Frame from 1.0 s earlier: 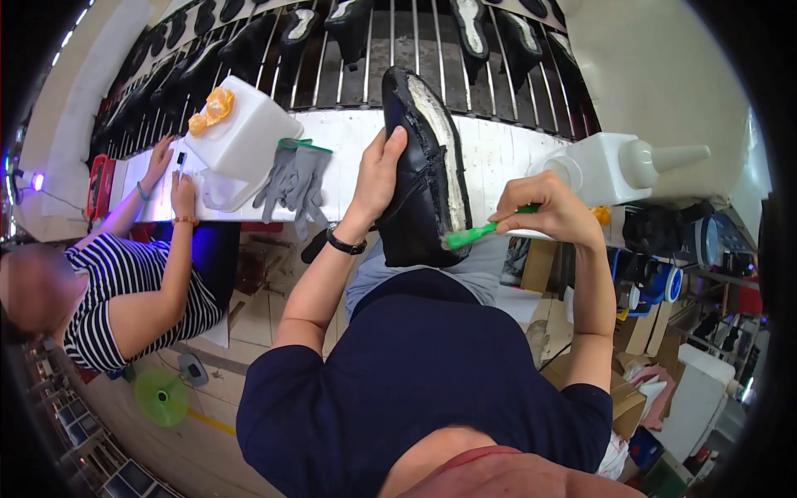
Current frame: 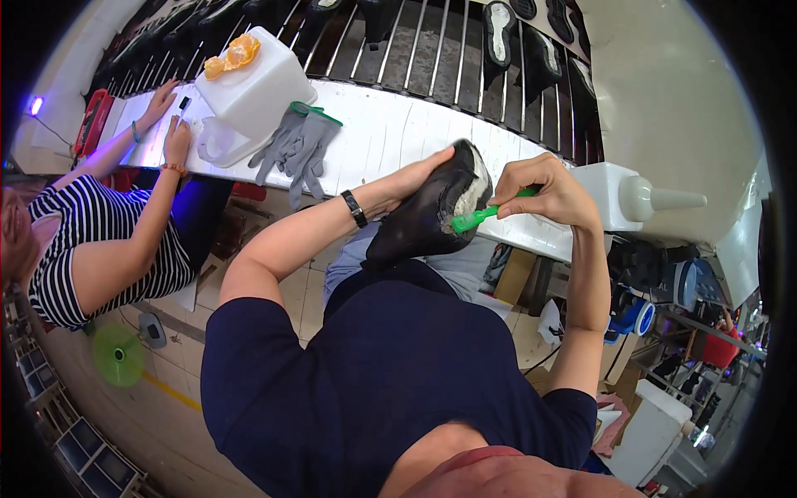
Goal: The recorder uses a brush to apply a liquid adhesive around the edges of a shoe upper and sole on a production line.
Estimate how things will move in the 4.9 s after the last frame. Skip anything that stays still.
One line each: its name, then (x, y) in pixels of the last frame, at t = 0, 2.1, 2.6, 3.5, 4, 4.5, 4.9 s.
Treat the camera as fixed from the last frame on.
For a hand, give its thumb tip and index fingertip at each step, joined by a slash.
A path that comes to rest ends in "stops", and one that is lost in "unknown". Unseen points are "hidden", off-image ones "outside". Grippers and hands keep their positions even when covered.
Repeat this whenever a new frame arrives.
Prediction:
black ankle boot upper: (436, 205) (418, 144) (418, 148) (388, 126) (419, 15) (415, 21) (415, 21)
green toothbrush: (488, 212) (473, 175) (464, 228) (521, 190) (536, 202) (499, 183) (488, 179)
left hand: (451, 150)/(470, 177) (408, 88)/(428, 104) (407, 102)/(413, 110) (385, 171)/(376, 137) (416, 43)/(404, 35) (319, 89)/(302, 78) (227, 82)/(203, 83)
right hand: (499, 222)/(501, 207) (483, 181)/(488, 173) (480, 232)/(479, 220) (509, 199)/(499, 205) (515, 205)/(507, 190) (483, 191)/(474, 183) (473, 186)/(463, 180)

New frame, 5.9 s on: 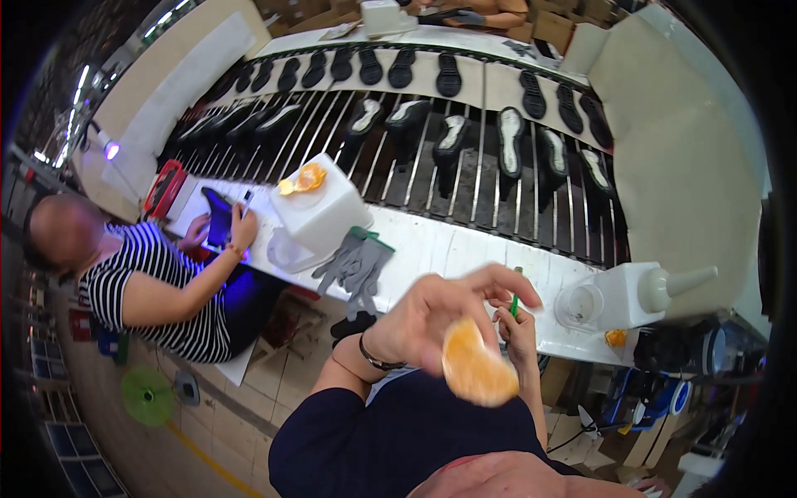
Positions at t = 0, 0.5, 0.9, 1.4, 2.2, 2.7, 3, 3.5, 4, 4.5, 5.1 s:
black ankle boot upper: (553, 162) (553, 162) (553, 162) (553, 162) (548, 159) (567, 186) (521, 259) (447, 279) (465, 289) (477, 315) (483, 314)
green toothbrush: (514, 303) (521, 306) (525, 306) (537, 300) (563, 164) (615, 162) (612, 257) (593, 320) (588, 324) (580, 305) (509, 339)
peeled orange segment: (477, 366) (495, 461) hidden hidden hidden hidden hidden hidden hidden hidden hidden
left hand: (421, 375)/(487, 343) (429, 487)/(493, 478) (463, 477)/(530, 439) (498, 237)/(499, 235) (442, 272)/(446, 268) (445, 253)/(459, 252) (484, 250)/(503, 245) (472, 298)/(459, 264) (488, 315)/(471, 264) (492, 346)/(470, 293) (500, 346)/(469, 304)
right hand: (500, 309)/(493, 303) (506, 314)/(499, 308) (510, 317)/(501, 314) (519, 309)/(512, 301) (542, 171)/(567, 180) (581, 170)/(593, 183) (583, 259)/(578, 256) (594, 334)/(599, 334) (588, 338)/(589, 338) (580, 312)/(575, 307) (516, 343)/(518, 334)

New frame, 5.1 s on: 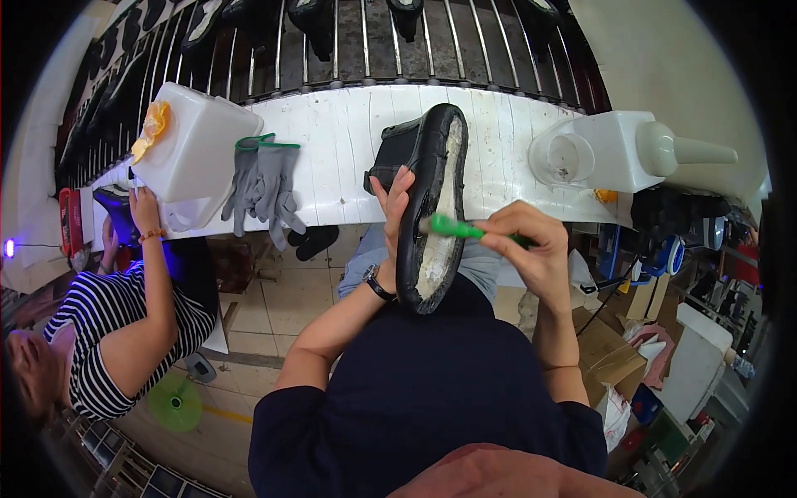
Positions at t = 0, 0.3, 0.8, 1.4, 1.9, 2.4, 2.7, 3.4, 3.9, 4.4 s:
black ankle boot upper: (427, 205) (437, 195) (438, 203) (434, 214) (441, 226) (438, 230) (442, 238) (438, 266) (383, 303) (321, 359)
green toothbrush: (473, 232) (479, 203) (476, 209) (480, 157) (483, 138) (481, 190) (480, 225) (462, 256) (435, 296) (565, 167)
left hand: (464, 231)/(403, 197) (470, 233)/(411, 200) (469, 235)/(412, 203) (470, 235)/(417, 205) (469, 235)/(418, 203) (470, 235)/(418, 199) (464, 231)/(422, 183) (466, 225)/(408, 181) (452, 224)/(409, 163) (455, 220)/(406, 143)
right hand: (484, 236)/(484, 223) (486, 214)/(485, 204) (488, 214)/(485, 209) (491, 164)/(490, 165) (494, 149)/(493, 153) (490, 198)/(490, 198) (489, 230)/(491, 225) (475, 257)/(472, 246) (469, 281)/(466, 264) (582, 176)/(586, 174)

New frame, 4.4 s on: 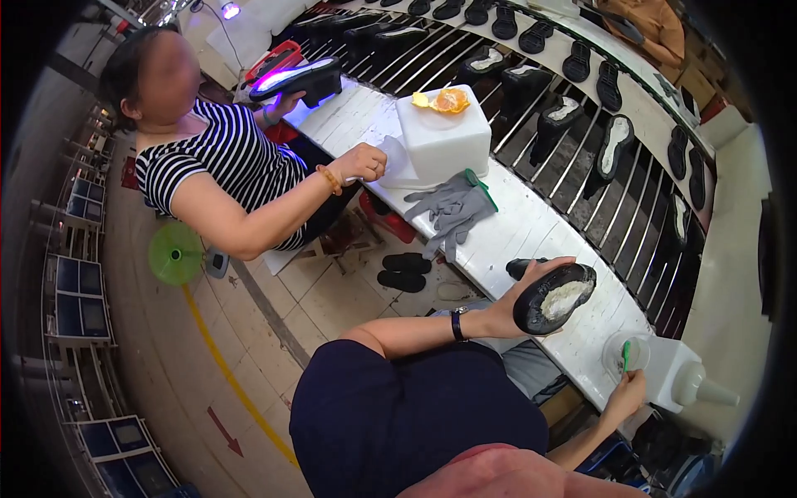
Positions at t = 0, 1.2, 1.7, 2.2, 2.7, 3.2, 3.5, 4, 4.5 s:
black ankle boot upper: (553, 296) (547, 295) (525, 274) (529, 278) (534, 282) (541, 275) stops
green toothbrush: (625, 361) (616, 380) (616, 380) (616, 380) (621, 376) (670, 382) stops
left hand: (559, 329)/(573, 264) (554, 330)/(563, 256) (516, 307)/(529, 281) unknown
right hand: (629, 378)/(632, 378) (597, 394)/(504, 373) (622, 423)/(610, 428) (642, 411)/(645, 407) (614, 377)/(624, 379) (668, 420)/(619, 357) (677, 466)/(600, 392) (647, 427)/(596, 383) (712, 311)/(720, 307)

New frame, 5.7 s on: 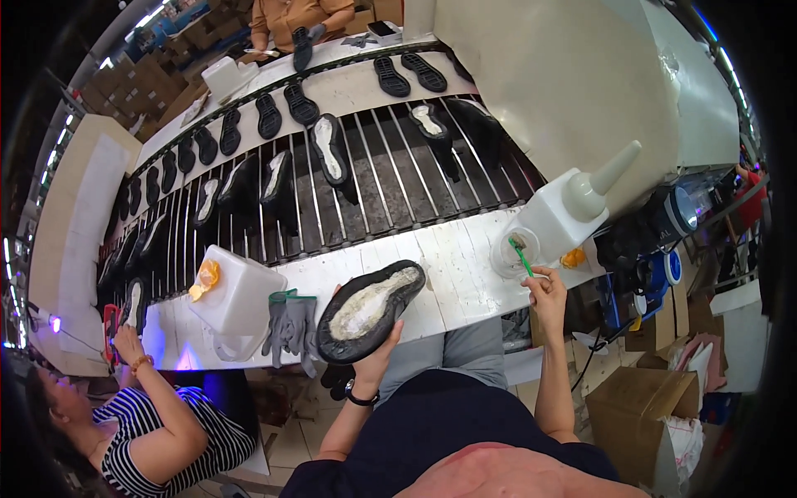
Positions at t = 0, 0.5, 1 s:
black ankle boot upper: (369, 310) (396, 322) (408, 334)
green toothbrush: (524, 261) (437, 311) (434, 314)
left hand: (402, 325)/(375, 303) (433, 331)/(377, 290) (439, 340)/(397, 302)
right hand: (530, 279)/(531, 269) (456, 311)/(452, 301) (454, 319)/(454, 313)

